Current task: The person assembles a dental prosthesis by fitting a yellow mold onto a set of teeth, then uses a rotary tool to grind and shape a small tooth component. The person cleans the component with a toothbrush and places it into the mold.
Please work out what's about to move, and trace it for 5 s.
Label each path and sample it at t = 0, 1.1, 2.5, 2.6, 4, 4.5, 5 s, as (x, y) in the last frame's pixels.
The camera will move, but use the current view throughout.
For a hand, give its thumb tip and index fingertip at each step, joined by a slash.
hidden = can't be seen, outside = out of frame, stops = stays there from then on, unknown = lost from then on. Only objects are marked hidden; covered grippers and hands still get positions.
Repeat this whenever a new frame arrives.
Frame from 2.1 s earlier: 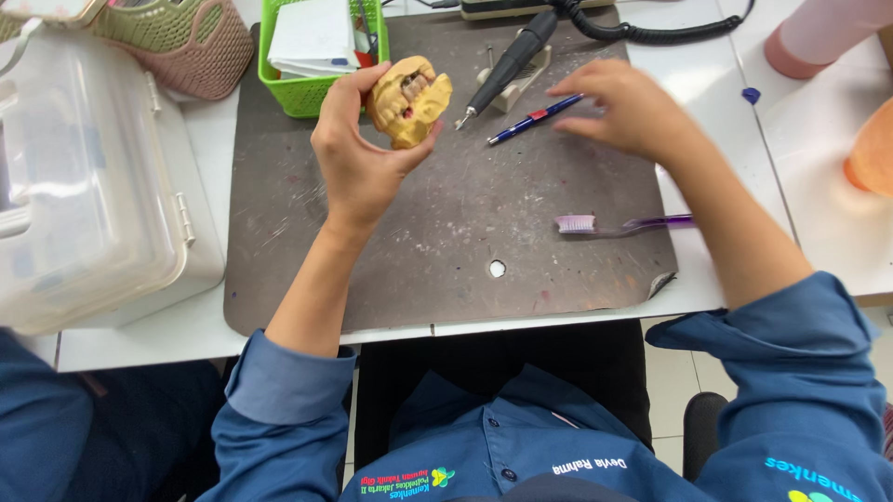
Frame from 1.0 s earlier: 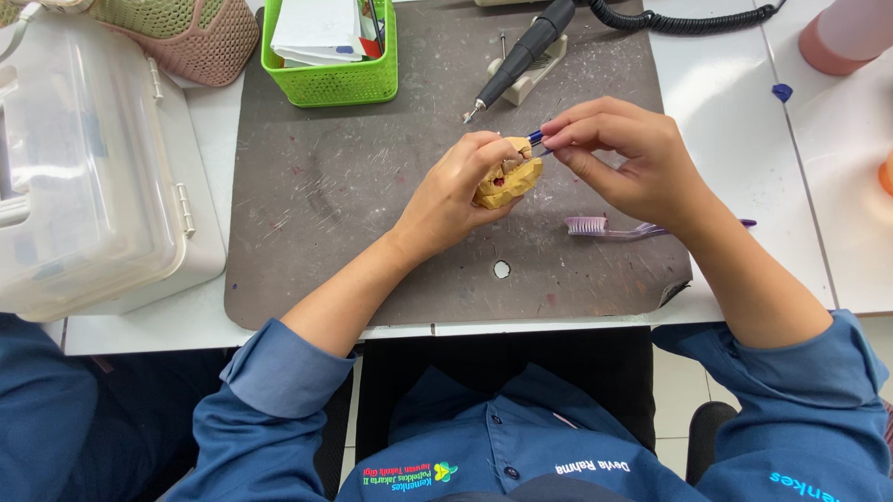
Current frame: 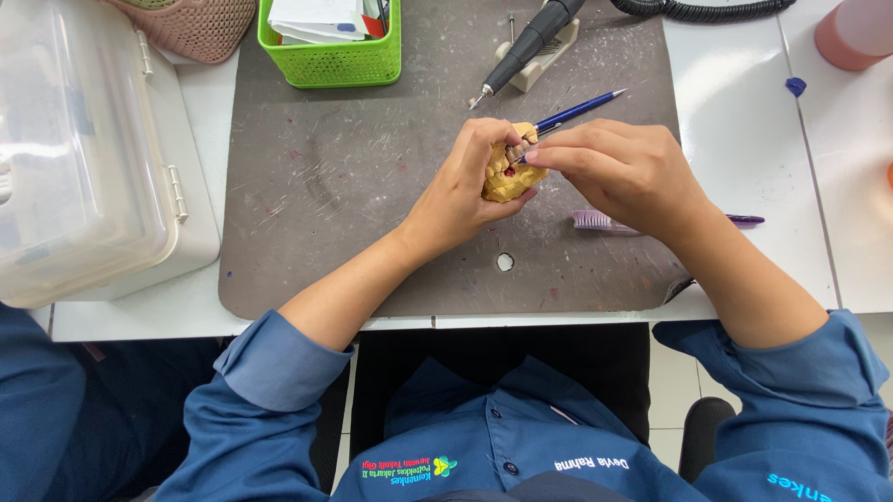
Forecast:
small yellow dental cast with tooth stumps: (502, 156) (509, 158) (536, 174) (537, 167) (548, 135) stops
yellow dental arch cast with red-marked teeth: (519, 181) (528, 187) (534, 207) (535, 201) (510, 145) stops
small blue and red articulating paper: (523, 160) (538, 165) (564, 191) (566, 189) hidden hidden hidden
left hand: (533, 195)/(515, 136) (541, 201)/(523, 129) (534, 245)/(552, 122) (544, 243)/(538, 105) (519, 156)/(506, 90) stops
right hand: (550, 166)/(536, 155) (547, 177)/(547, 149) (555, 211)/(550, 148) (553, 209)/(557, 142) (559, 167)/(558, 120) (560, 166)/(561, 117) (562, 171)/(561, 127)

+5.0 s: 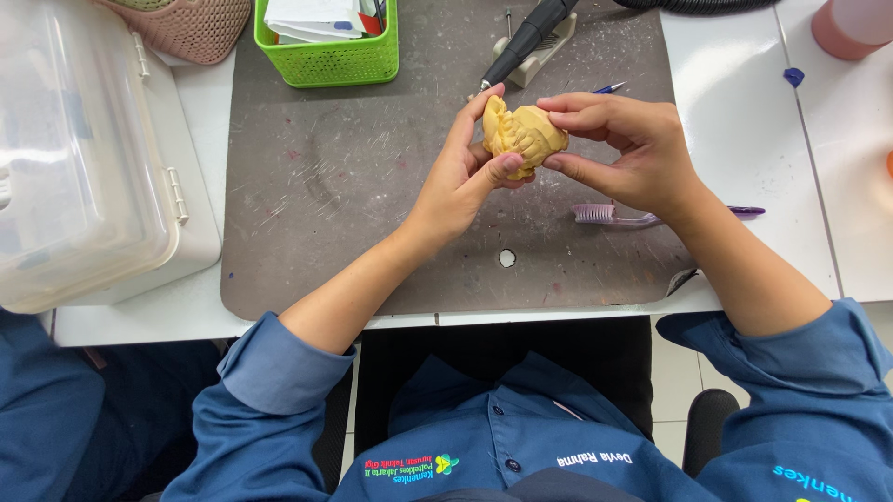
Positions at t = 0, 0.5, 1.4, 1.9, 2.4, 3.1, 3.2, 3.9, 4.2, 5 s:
small yellow dental cast with tooth stumps: (539, 132) (546, 132) (516, 162) (522, 168) (552, 141) (555, 116) (555, 116) (550, 126) (555, 127) (557, 137)
yellow dental arch cast with red-marked teeth: (501, 142) (504, 140) (505, 187) (512, 190) (554, 172) (566, 149) (567, 147) (559, 158) (563, 159) (567, 171)
small blue and red articulating paper: hidden hidden (541, 183) (547, 191) (577, 165) (582, 139) (584, 139) (579, 141) (584, 141) (594, 152)
left hand: (516, 156)/(499, 85) (522, 161)/(501, 87) (495, 133)/(525, 144) (519, 133)/(540, 144) (540, 108)/(559, 96) (548, 171)/(556, 73) (549, 169)/(555, 72) (551, 178)/(555, 71) (557, 183)/(556, 87) (562, 180)/(562, 105)
right hand: (555, 165)/(553, 123) (564, 164)/(560, 119) (519, 208)/(514, 153) (530, 199)/(519, 161) (560, 172)/(567, 126) (559, 162)/(572, 97) (562, 163)/(569, 100) (565, 167)/(565, 100) (570, 176)/(599, 91) (618, 157)/(614, 136)

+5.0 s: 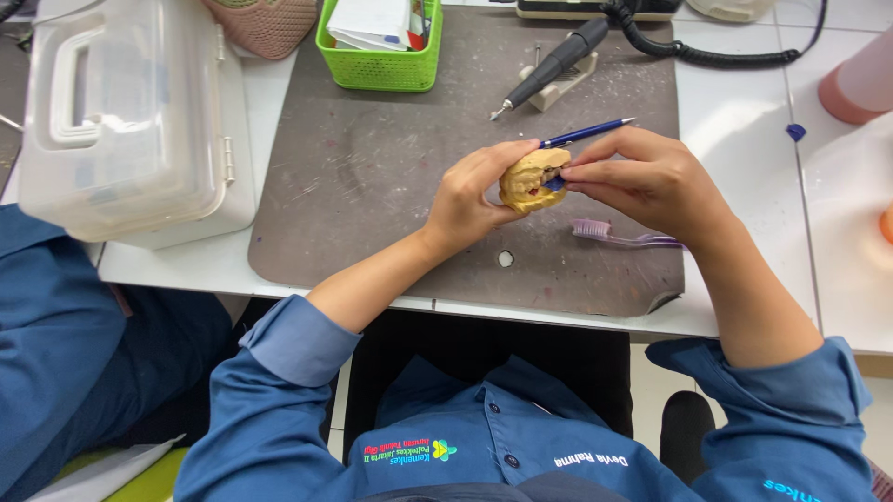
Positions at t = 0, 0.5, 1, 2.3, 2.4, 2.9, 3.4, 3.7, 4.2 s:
small yellow dental cast with tooth stumps: (530, 169) (534, 170) (533, 168) (533, 162) (535, 162) (516, 152) (527, 157) (528, 161) (498, 138)
yellow dental arch cast with red-marked teeth: (536, 197) (534, 196) (537, 198) (538, 192) (546, 189) (531, 175) (541, 182) (536, 188) (519, 156)
small blue and red articulating paper: (554, 183) (554, 185) (553, 184) (554, 183) (563, 167) (566, 153) (566, 152) (556, 173) (575, 184)
small tooth-colored dental bridge: (550, 173) (553, 175) (552, 174) (551, 166) (552, 166) (536, 152) (539, 159) (541, 163) (511, 130)
left hand: (534, 205)/(533, 144) (531, 201)/(539, 146) (530, 201)/(538, 141) (536, 203)/(537, 135) (534, 204)/(537, 136) (529, 191)/(513, 139) (535, 204)/(549, 147) (542, 203)/(545, 143) (525, 169)/(507, 115)
right hand: (573, 189)/(568, 172) (569, 192)/(575, 179) (571, 193)/(571, 179) (570, 194)/(577, 180) (581, 176)/(585, 164) (586, 155)/(577, 150) (581, 158)/(579, 143) (575, 182)/(576, 166) (580, 147)/(589, 127)

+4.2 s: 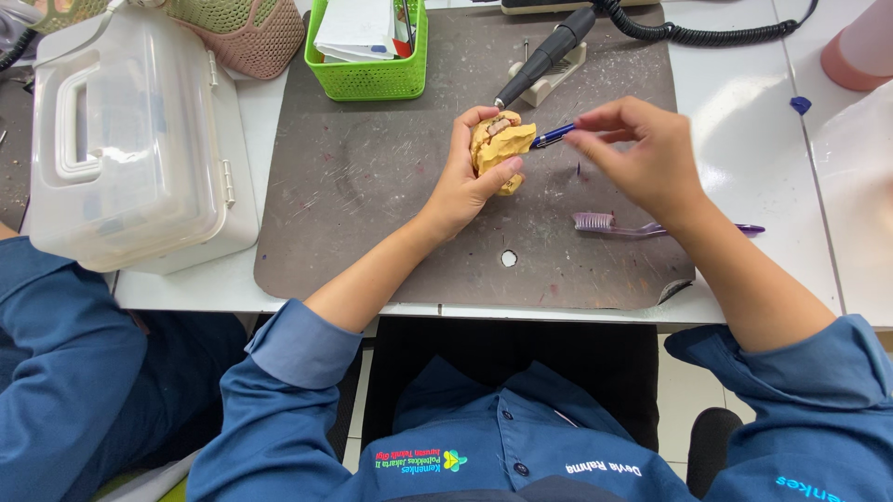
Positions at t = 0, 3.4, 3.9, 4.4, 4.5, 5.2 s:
small yellow dental cast with tooth stumps: (487, 135) (461, 149) (456, 130) stops
yellow dental arch cast with red-marked teeth: (509, 152) (509, 171) stops
small tooth-colored dental bridge: (498, 127) (466, 146) (464, 116) stops
left hand: (517, 165)/(496, 112) (456, 154)/(447, 134) (385, 212)/(378, 189) (368, 255)/(370, 244) (371, 256)/(374, 246) (362, 260)/(367, 250)

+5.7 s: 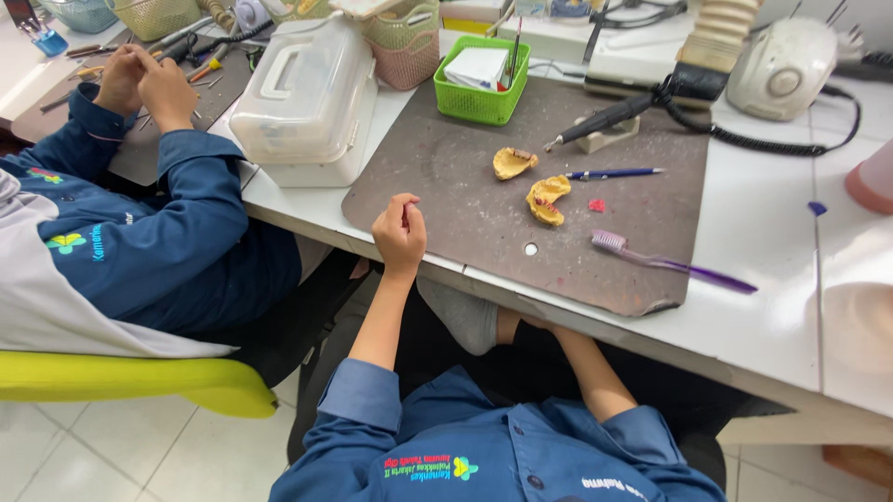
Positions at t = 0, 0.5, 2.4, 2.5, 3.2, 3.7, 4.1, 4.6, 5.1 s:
small yellow dental cast with tooth stumps: (513, 163) (513, 163) (513, 163) (513, 163) (510, 172) (508, 151) (499, 137) stops
black rotary handpiece: (606, 119) (606, 119) (606, 119) (606, 119) (606, 119) (618, 128) (786, 138) (860, 89) (861, 87)
left hand: (410, 197)/(417, 194) (409, 194)/(416, 192) (461, 129)/(448, 126) (465, 134)/(454, 130) (509, 155)/(514, 151) (509, 136)/(513, 128) (522, 135)/(529, 123) (517, 138)/(527, 129) (509, 127)/(518, 118)
right hand: (499, 278)/(498, 263) (443, 300)/(455, 281) (704, 206)/(703, 210) (705, 206)/(704, 211) (624, 142)/(614, 157) (613, 98)/(610, 125) (741, 122)/(759, 119) (807, 46)/(827, 55) (803, 44)/(832, 50)

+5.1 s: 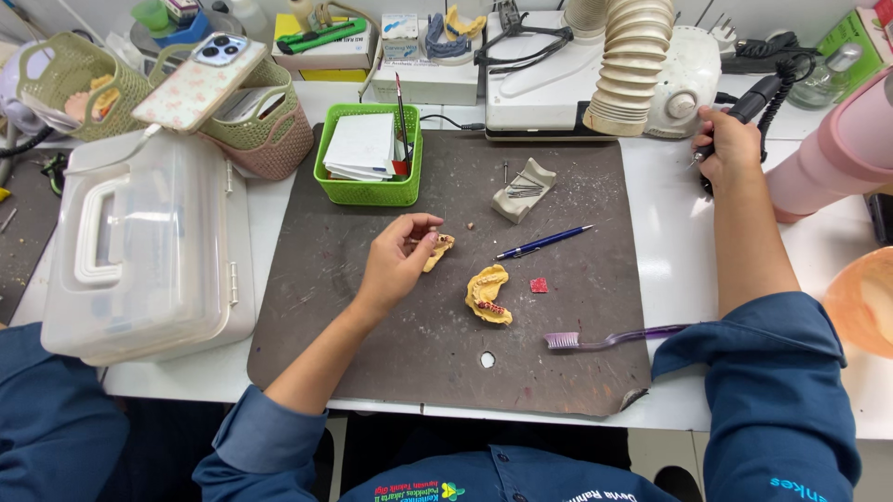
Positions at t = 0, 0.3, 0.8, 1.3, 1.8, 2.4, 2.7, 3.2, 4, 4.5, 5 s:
yellow dental arch cast with red-marked teeth: (486, 294) (486, 294) (486, 294) (486, 294) (486, 294) (484, 266) (476, 247) stops
black rotary handpiece: (742, 114) (750, 113) (742, 163) (752, 259) (734, 280) (697, 304) (649, 335) (633, 346) (633, 351) stops
small tooth-colored dental bridge: (434, 230) (427, 226) (445, 233) (548, 227) (531, 219) (510, 306) (503, 284) (509, 299) stops
left hand: (434, 237)/(440, 222) (423, 227)/(434, 212) (444, 244)/(453, 216) (532, 238)/(552, 201) (524, 235)/(537, 197) (506, 313)/(516, 294) (500, 293)/(510, 273) (500, 308)/(513, 289) stops
right hand: (694, 92)/(720, 94) (700, 100)/(727, 98) (736, 153)/(707, 177) (678, 285)/(696, 245) (594, 252)/(622, 229) (602, 282)/(610, 266) (561, 307)/(567, 290) (537, 316)/(545, 302) stops

